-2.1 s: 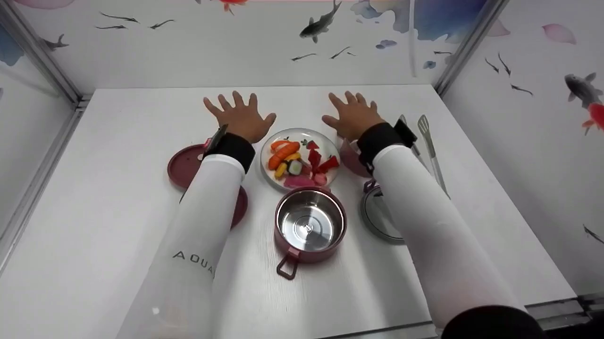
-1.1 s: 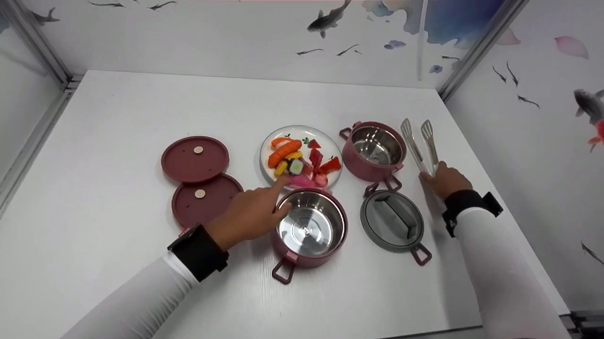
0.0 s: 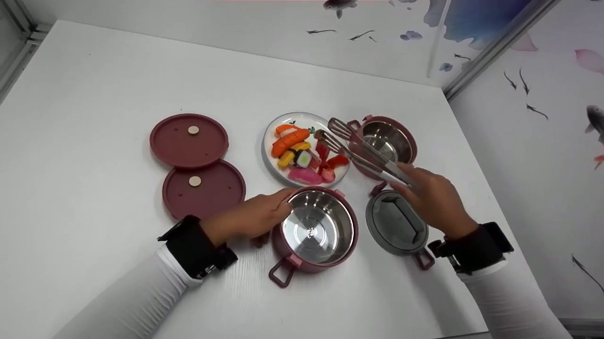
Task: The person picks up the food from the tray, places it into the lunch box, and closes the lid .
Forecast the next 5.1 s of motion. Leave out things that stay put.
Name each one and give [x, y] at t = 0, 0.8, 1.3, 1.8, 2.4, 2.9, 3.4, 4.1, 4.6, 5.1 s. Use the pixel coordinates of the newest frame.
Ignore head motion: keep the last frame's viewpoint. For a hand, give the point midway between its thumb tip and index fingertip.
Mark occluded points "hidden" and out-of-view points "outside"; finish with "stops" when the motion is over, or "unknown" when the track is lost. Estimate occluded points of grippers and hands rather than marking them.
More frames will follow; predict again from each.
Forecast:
metal tongs: [370, 160] [353, 179] [355, 179] [378, 220] [371, 231] [369, 186] [362, 182] [362, 186] [359, 186] [393, 208]
maki roll with green center: [303, 158] [303, 158] [308, 152] [321, 186] [304, 218] stops
pink nigiri sushi: [305, 175] [305, 175] [305, 175] [305, 175] [305, 175] [305, 175] [305, 175] [305, 175] [308, 172] [329, 178]
right hand: [400, 176] [382, 192] [387, 195] [410, 237] [407, 249] [402, 206] [386, 193] [377, 197] [383, 200] [424, 229]

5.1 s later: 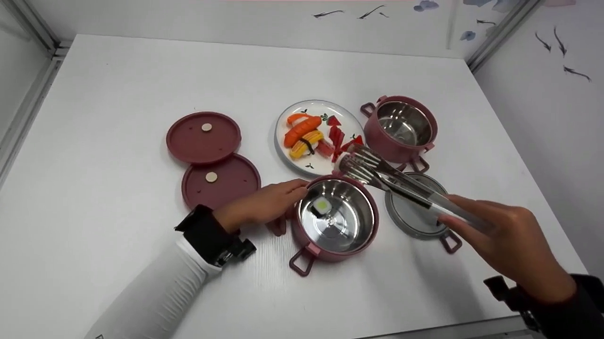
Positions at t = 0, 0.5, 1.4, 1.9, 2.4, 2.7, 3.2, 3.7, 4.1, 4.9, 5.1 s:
metal tongs: [408, 190] [405, 225] [386, 169] [375, 167] [372, 162] [371, 162] [372, 163] [384, 173] [402, 183] [405, 226] [399, 233]
pink nigiri sushi: [343, 165] [339, 200] [337, 232] stops
long red-pink meat slice: [325, 149] [325, 149] [325, 149] [325, 149] [325, 149] [325, 149] [325, 149] [341, 150] [352, 153] [341, 195] [334, 203]
right hand: [448, 211] [446, 245] [421, 195] [402, 182] [397, 179] [394, 179] [396, 180] [414, 194] [435, 206] [442, 250] [436, 255]

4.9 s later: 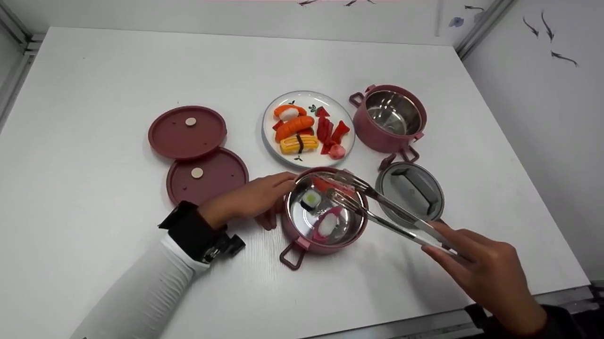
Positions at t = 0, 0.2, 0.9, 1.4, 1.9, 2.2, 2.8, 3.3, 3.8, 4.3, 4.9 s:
metal tongs: [394, 216] [389, 224] [395, 207] [399, 172] [387, 168] [382, 166] [381, 168] [393, 174] [392, 215] [381, 232] [385, 196]
long red-pink meat slice: [330, 186] [323, 196] [311, 213] stops
small pink food piece: [337, 152] [337, 152] [337, 152] [337, 152] [337, 152] [337, 152] [332, 150] [339, 151] [331, 186] [317, 207] [304, 228]
right hand: [431, 239] [426, 244] [426, 227] [435, 193] [417, 185] [414, 180] [413, 186] [429, 197] [425, 235] [416, 248] [418, 216]

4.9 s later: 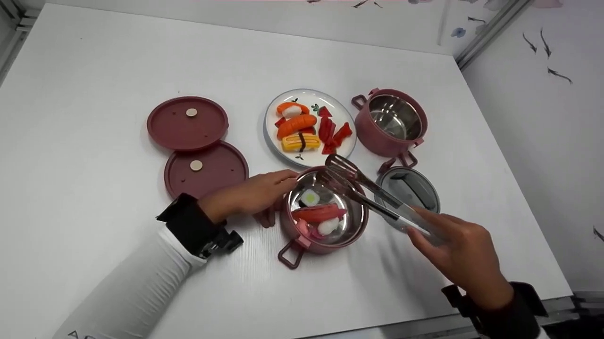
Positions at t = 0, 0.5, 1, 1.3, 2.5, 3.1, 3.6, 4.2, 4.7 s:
metal tongs: [385, 200] [386, 169] [383, 159] [380, 157] [394, 208] [390, 213] [387, 206] [363, 159] [357, 157]
red-topped sushi piece: [343, 134] [343, 134] [343, 134] [343, 131] [339, 169] [335, 177] [327, 191] stops
right hand: [417, 220] [416, 189] [411, 178] [408, 176] [423, 234] [418, 239] [416, 228] [393, 176] [383, 171]

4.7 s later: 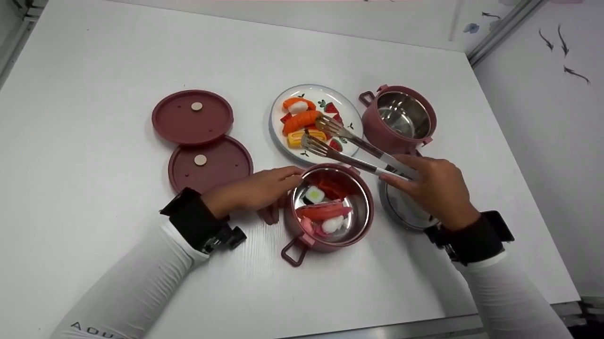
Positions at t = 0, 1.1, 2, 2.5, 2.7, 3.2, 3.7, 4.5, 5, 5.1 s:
metal tongs: [363, 154] [374, 159] [454, 147] [440, 146] [408, 149] [379, 148] [377, 148] [377, 149] [423, 141] [434, 140]
yellow egg sushi with black band: [305, 138] [321, 130] [414, 106] [391, 121] stops
dark red meat piece: [335, 123] [335, 123] [335, 123] [335, 123] [335, 123] [335, 123] [335, 123] [331, 124] [379, 98] [394, 98]
right hand: [390, 170] [403, 177] [480, 171] [460, 171] [433, 173] [406, 166] [401, 164] [401, 168] [445, 167] [455, 168]

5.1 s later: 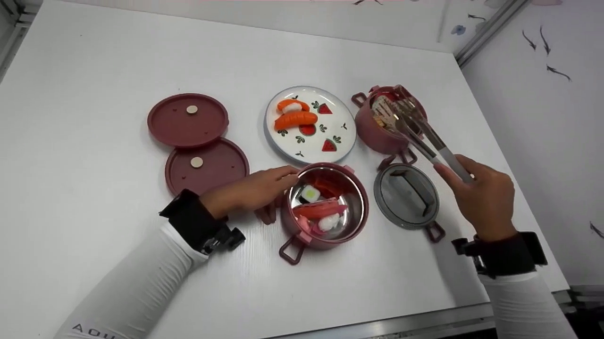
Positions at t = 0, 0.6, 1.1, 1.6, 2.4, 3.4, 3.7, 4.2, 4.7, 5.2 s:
metal tongs: [425, 138] [425, 141] [362, 144] [350, 142] [357, 158] [390, 151] [422, 134] [460, 136] [425, 141] [360, 139]
orange toy sausage: [295, 120] [295, 120] [295, 120] [295, 120] [294, 129] [331, 125] [367, 100] [396, 113] stops
right hand: [445, 165] [442, 167] [387, 162] [373, 157] [385, 176] [413, 174] [441, 165] [475, 164] [444, 171] [385, 161]

